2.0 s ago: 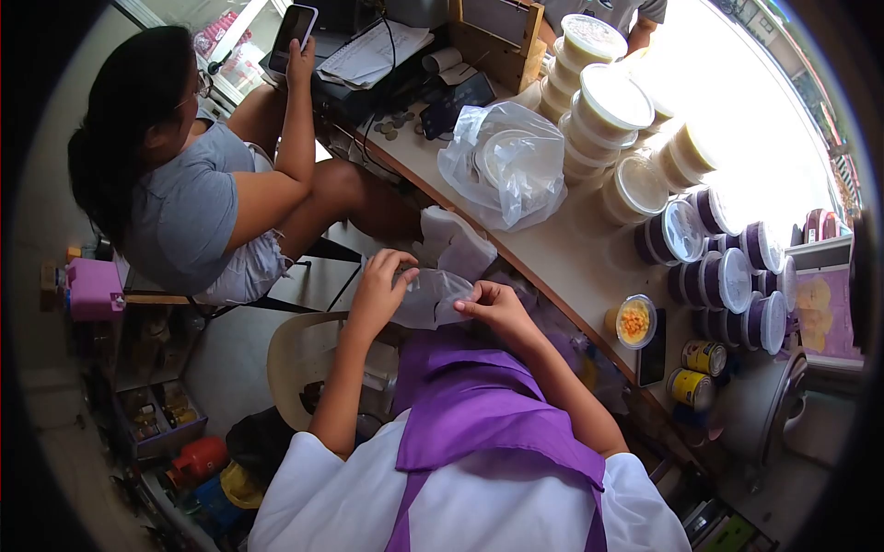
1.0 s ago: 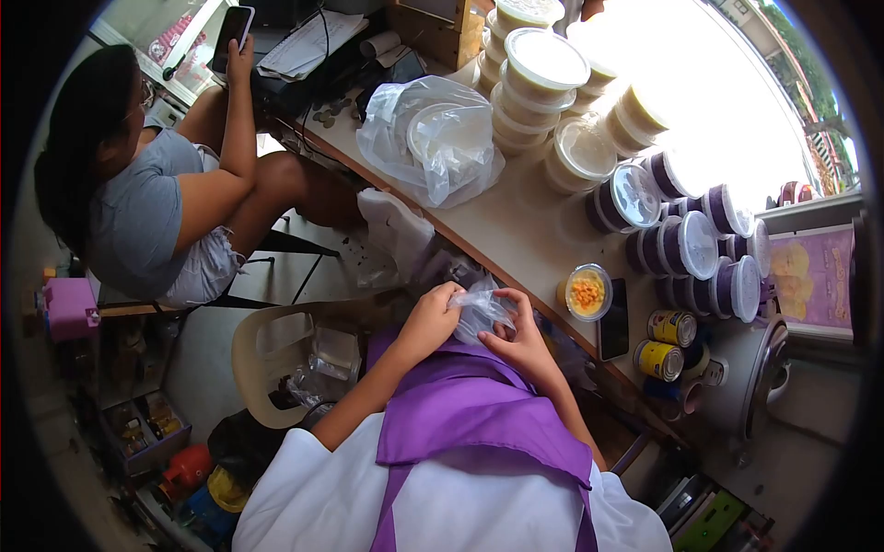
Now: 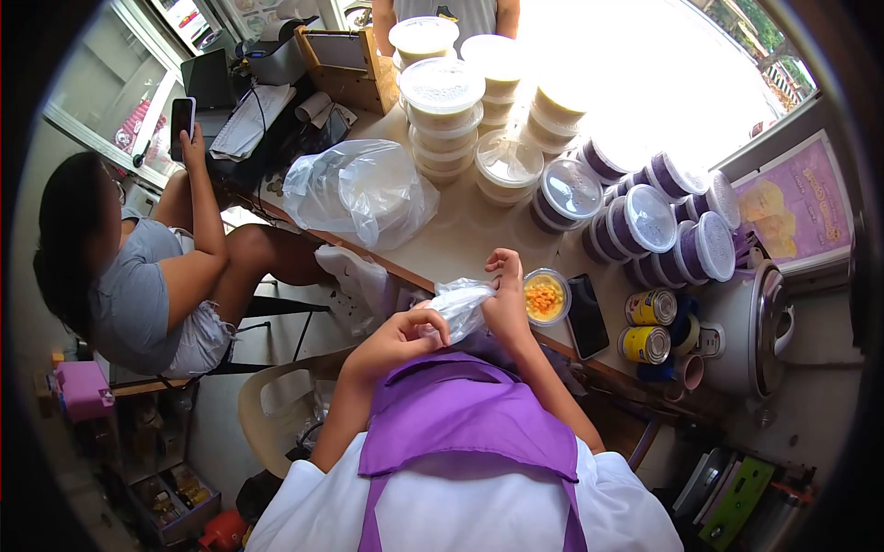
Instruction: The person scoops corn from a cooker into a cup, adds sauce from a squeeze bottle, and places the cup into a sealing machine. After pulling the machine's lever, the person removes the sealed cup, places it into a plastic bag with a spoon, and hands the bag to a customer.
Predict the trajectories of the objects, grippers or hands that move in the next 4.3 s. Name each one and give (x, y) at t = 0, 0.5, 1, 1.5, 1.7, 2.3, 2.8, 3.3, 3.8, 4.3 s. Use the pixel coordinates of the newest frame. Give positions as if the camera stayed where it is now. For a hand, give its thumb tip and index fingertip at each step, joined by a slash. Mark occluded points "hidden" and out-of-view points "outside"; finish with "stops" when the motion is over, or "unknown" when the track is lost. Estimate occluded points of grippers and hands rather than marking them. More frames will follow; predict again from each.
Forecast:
small clear plastic bag: (457, 308) (458, 279) (475, 274) (469, 272) (475, 281) (483, 274) (503, 282) (501, 279) (512, 296) (468, 275)
sealed cup of corn: (543, 297) (543, 297) (541, 282) (483, 286) (492, 283) (486, 279) (495, 283) (493, 284) (499, 291) (464, 272)
left hand: (428, 348)/(442, 326) (434, 295)/(444, 270) (462, 300)/(463, 268) (458, 295)/(463, 280) (447, 278)/(450, 267) (477, 257)/(479, 265) (501, 261)/(502, 252) (474, 270)/(472, 261) (461, 290)/(457, 265) (452, 280)/(447, 252)
right hand: (484, 297)/(484, 263) (486, 313)/(474, 278) (530, 310)/(548, 239) (470, 308)/(492, 254) (480, 308)/(498, 255) (478, 305)/(506, 253) (511, 270)/(524, 249) (536, 269)/(534, 265) (564, 325)/(568, 302) (634, 370)/(635, 371)

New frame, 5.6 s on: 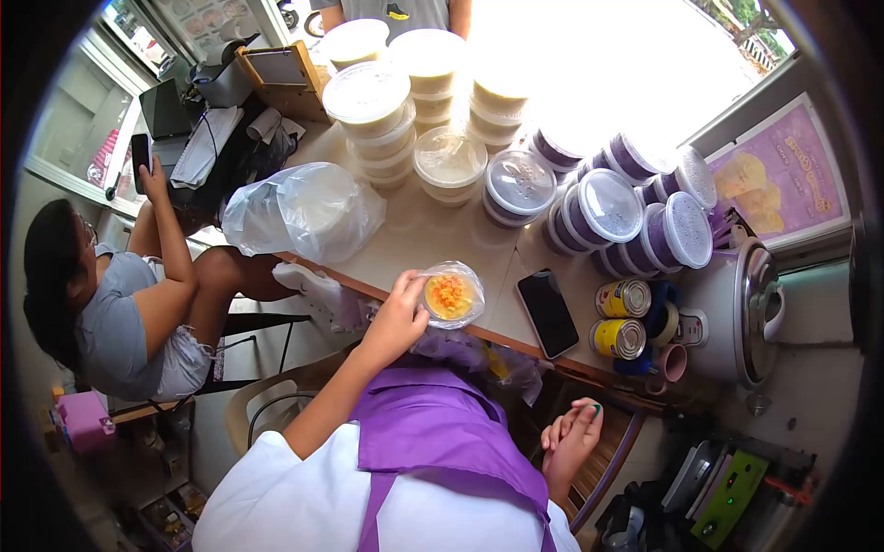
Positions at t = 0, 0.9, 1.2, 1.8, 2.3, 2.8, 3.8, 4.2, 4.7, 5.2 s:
small clear plastic bag: (452, 294) (431, 307) (432, 314) (433, 291) (433, 286) (438, 277) (408, 266) (388, 254) (385, 236) outside
sealed cup of corn: (449, 295) (431, 302) (433, 299) (438, 294) (436, 287) (433, 288) (419, 294) (374, 280) (374, 263) (366, 89)
small teal plastic spoon: (595, 408) hidden hidden hidden (411, 291) (440, 286) (398, 278) (368, 278) (339, 262) outside
large plastic bag of lidded tubs: (305, 211) (305, 211) (305, 211) (305, 211) (305, 211) (305, 211) (305, 211) (305, 211) (318, 206) (246, 141)
left hand: (421, 308)/(426, 277) (409, 302)/(409, 270) (410, 298)/(407, 271) (397, 285)/(382, 265) (400, 303)/(388, 275) (410, 280)/(405, 261) (383, 292)/(357, 237) (259, 248)/(203, 218) (289, 195)/(276, 161) (157, 46)/(178, 22)
right hand: (573, 411)/(564, 402) (392, 269)/(411, 266) (372, 258)/(399, 255) (400, 284)/(406, 252) (459, 266)/(451, 254) (453, 274)/(450, 242) (409, 263)/(378, 221) (401, 242)/(376, 190) (369, 220)/(363, 171) unknown

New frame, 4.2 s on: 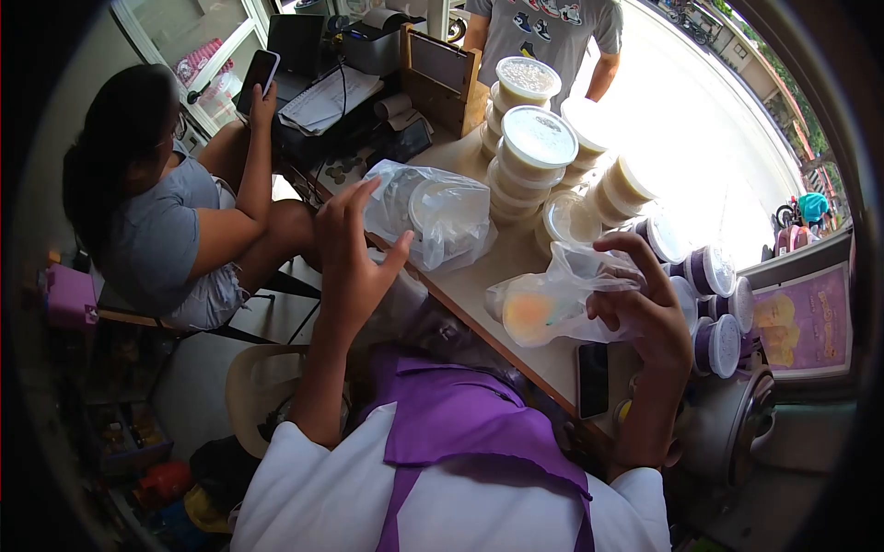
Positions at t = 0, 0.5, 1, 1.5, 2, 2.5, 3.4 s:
small clear plastic bag: (559, 299) (570, 286) (742, 171) (719, 75) (676, 53) (612, 26) hidden
sealed cup of corn: (528, 313) (542, 301) (694, 225) (702, 104) (662, 69) (601, 42) hidden
small teal plastic spoon: (557, 316) (562, 300) (728, 184) (714, 72) hidden hidden hidden
large plastic bag of lidded tubs: (431, 215) (452, 215) (471, 133) outside (583, 4) (528, 7) hidden
left hand: (418, 237)/(379, 181) (455, 200)/(447, 159) outside unknown
right hand: (602, 301)/(588, 251) (611, 283)/(601, 238) (818, 140)/(777, 67) (749, 21)/outside (710, 22)/(710, 1) (753, 60)/(747, 51) (408, 347)/(411, 346)

